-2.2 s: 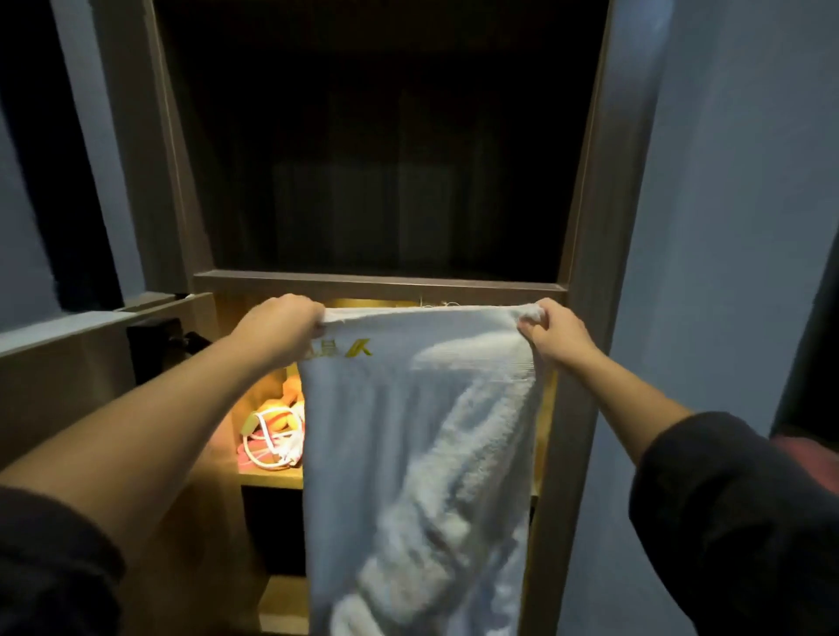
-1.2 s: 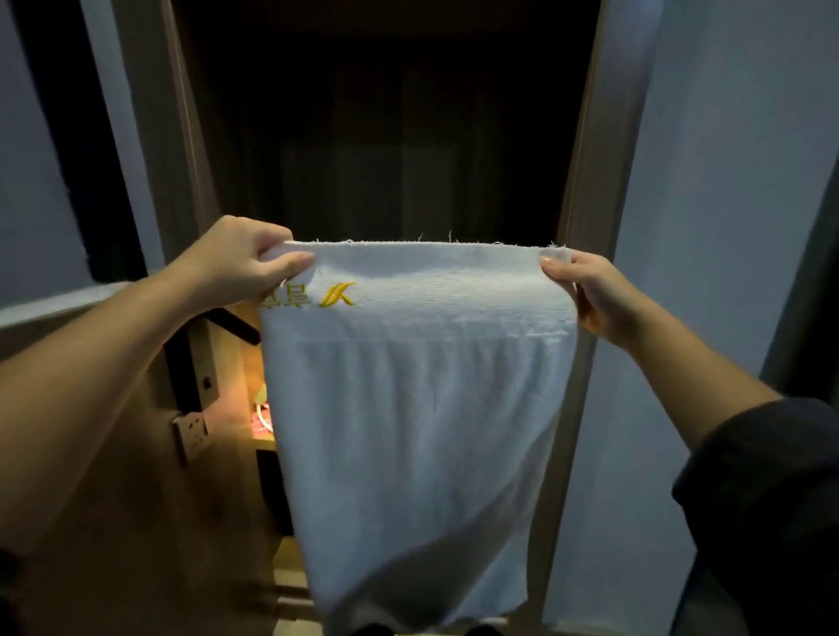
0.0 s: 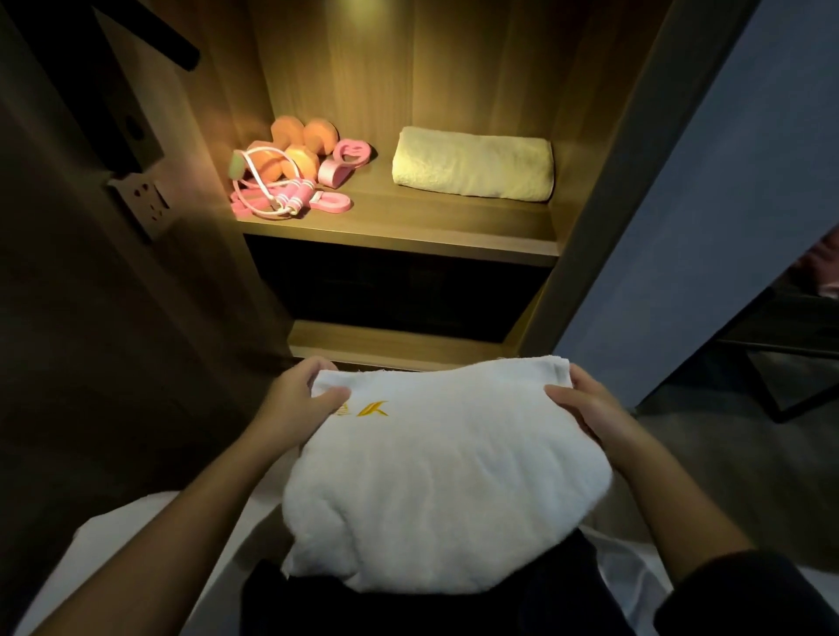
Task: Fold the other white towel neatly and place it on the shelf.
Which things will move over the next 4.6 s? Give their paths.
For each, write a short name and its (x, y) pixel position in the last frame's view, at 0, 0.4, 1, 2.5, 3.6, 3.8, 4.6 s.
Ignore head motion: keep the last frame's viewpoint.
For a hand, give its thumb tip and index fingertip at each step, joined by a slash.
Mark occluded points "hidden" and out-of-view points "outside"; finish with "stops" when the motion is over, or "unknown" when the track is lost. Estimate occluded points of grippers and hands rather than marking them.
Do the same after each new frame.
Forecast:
white towel with gold logo: (443, 475) (433, 488) (438, 483) (455, 100) (498, 435) (457, 456) (428, 464)
left hand: (347, 389)/(342, 380) (339, 431)/(333, 430) (325, 410)/(314, 407) outside unknown
right hand: (542, 385)/(540, 370) (557, 427)/(542, 410) (552, 406)/(540, 390) outside outside (807, 185)/(783, 193) (519, 360)/(523, 374)

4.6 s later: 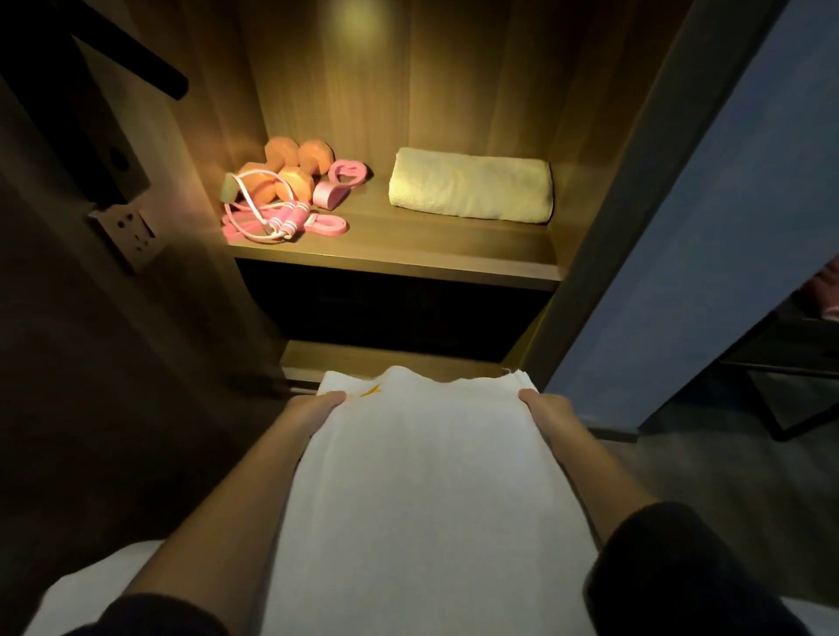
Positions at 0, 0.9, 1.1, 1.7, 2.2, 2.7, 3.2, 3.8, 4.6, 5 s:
white towel with gold logo: (430, 505) (440, 535) (440, 538) (447, 537) (433, 525) (442, 536) (446, 549) (444, 561) (450, 581) (447, 563)
left hand: (347, 396)/(333, 409) (322, 408)/(319, 425) (327, 416)/(321, 434) (357, 386)/(368, 408) (350, 399)/(341, 403) (322, 412)/(312, 419) (334, 457)/(332, 468) (299, 560)/(309, 556) outside/(301, 597) (289, 602)/(302, 549)
right hand: (523, 392)/(528, 405) (550, 407)/(548, 412) (541, 409)/(541, 424) (524, 390)/(516, 413) (517, 387)/(523, 396) (558, 411)/(559, 417) (554, 449)/(547, 460) (610, 538)/(587, 537) outside/(575, 580) (612, 577)/(598, 547)

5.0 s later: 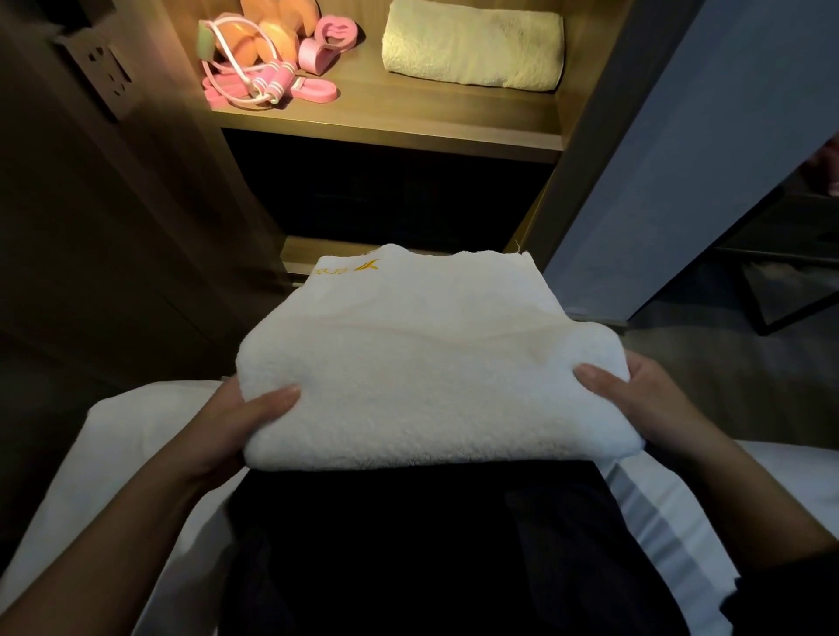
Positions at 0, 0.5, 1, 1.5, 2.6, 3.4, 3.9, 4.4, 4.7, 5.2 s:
white towel with gold logo: (433, 367) (431, 392) (433, 401) (427, 399) (439, 384) (420, 363) (420, 358) (420, 365) (433, 365) (433, 372)
left hand: (296, 391)/(306, 359) (284, 421)/(275, 423) (294, 425)/(264, 379) (424, 322)/(412, 279) (411, 243)/(384, 271) (366, 328)/(348, 289) (294, 385)/(311, 381) (295, 367)/(293, 379) (284, 397)/(275, 394) (415, 363)/(402, 311)
right hand: (575, 372)/(567, 361) (599, 440)/(572, 432) (559, 428)/(576, 382) (450, 324)/(469, 279) (456, 247)/(487, 275) (425, 297)/(428, 264) (341, 347)/(318, 326) (350, 333)/(325, 320) (345, 337)/(325, 314) (487, 347)/(505, 295)

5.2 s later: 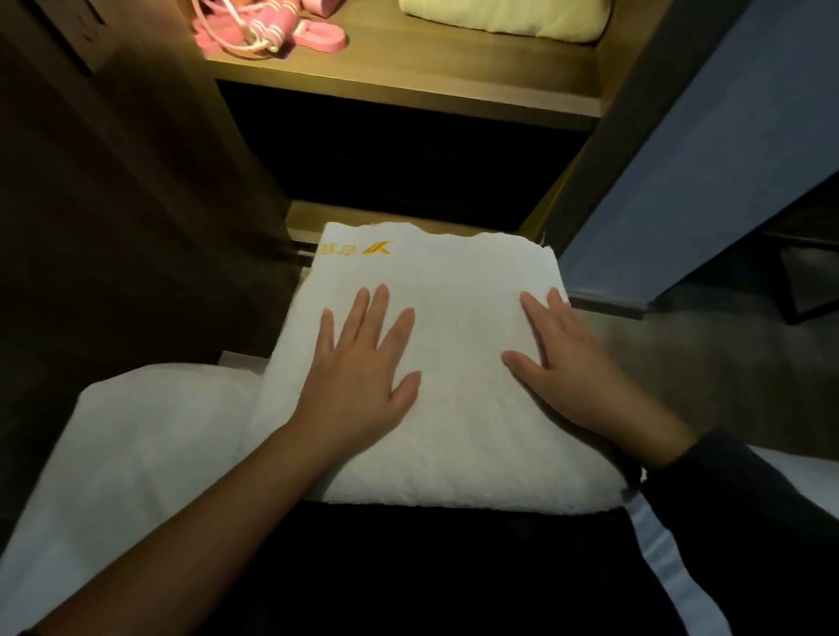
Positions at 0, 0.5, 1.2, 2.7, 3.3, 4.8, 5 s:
right hand: (499, 349)/(523, 290) (580, 384)/(575, 364) (590, 457)/(557, 416) (621, 494)/(600, 468) (619, 487)/(608, 469) (607, 414)/(548, 411) (599, 424)/(554, 429)

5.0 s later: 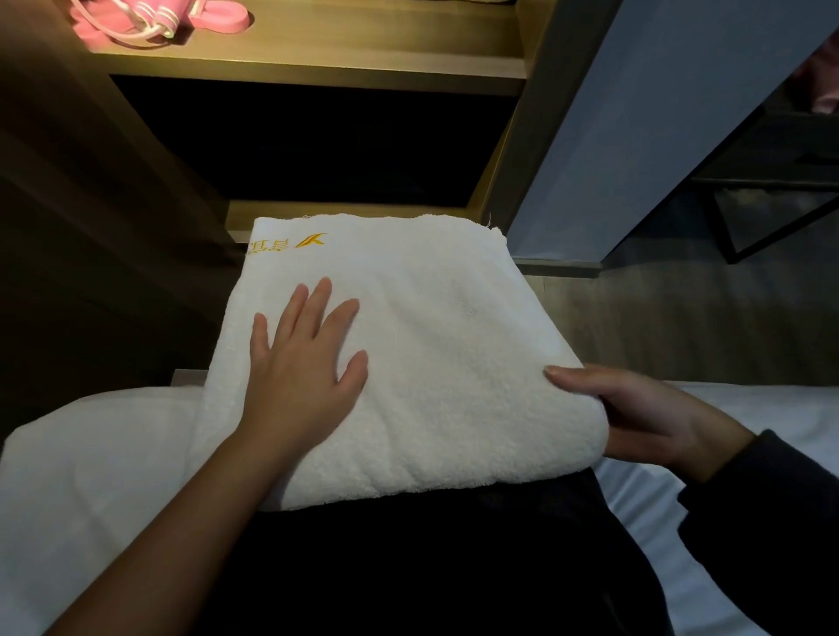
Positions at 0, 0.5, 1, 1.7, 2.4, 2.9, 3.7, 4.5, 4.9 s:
left hand: (362, 347)/(353, 300) (364, 345)/(351, 295) (432, 393)/(414, 326) (273, 267)/(290, 296) (281, 225)/(297, 259) (297, 216)/(264, 195) (270, 365)/(267, 308) (303, 518)/(314, 414) (307, 458)/(334, 397)
right hand: (548, 389)/(509, 400) (564, 428)/(533, 414) (466, 377)/(490, 309) (479, 260)/(497, 276) (485, 231)/(476, 251) (471, 222)/(499, 186) (494, 336)/(479, 284) (498, 455)/(458, 393) (502, 444)/(455, 399)

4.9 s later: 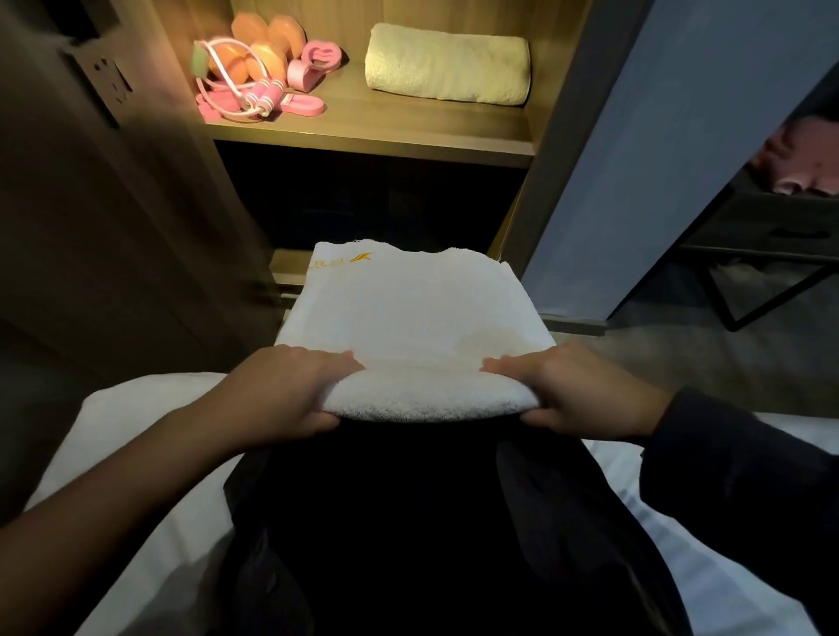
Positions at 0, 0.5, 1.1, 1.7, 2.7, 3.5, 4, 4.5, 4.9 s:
white towel with gold logo: (417, 341) (429, 359) (430, 319) (422, 345) (424, 334) (432, 359) stops
left hand: (349, 410)/(375, 364) (335, 371)/(355, 378) (355, 258)/(355, 252) (282, 331)/(286, 325) (266, 307)/(265, 294) (297, 311)/(280, 298) (415, 339)/(405, 290) (358, 319)/(327, 288) (305, 326)/(309, 353)
right hand: (515, 408)/(475, 371) (543, 353)/(530, 355) (498, 271)/(497, 263) (563, 322)/(542, 328) (559, 299)/(549, 298) (559, 354)/(570, 333) (450, 343)/(453, 296) (503, 343)/(531, 304) (559, 343)/(540, 364)

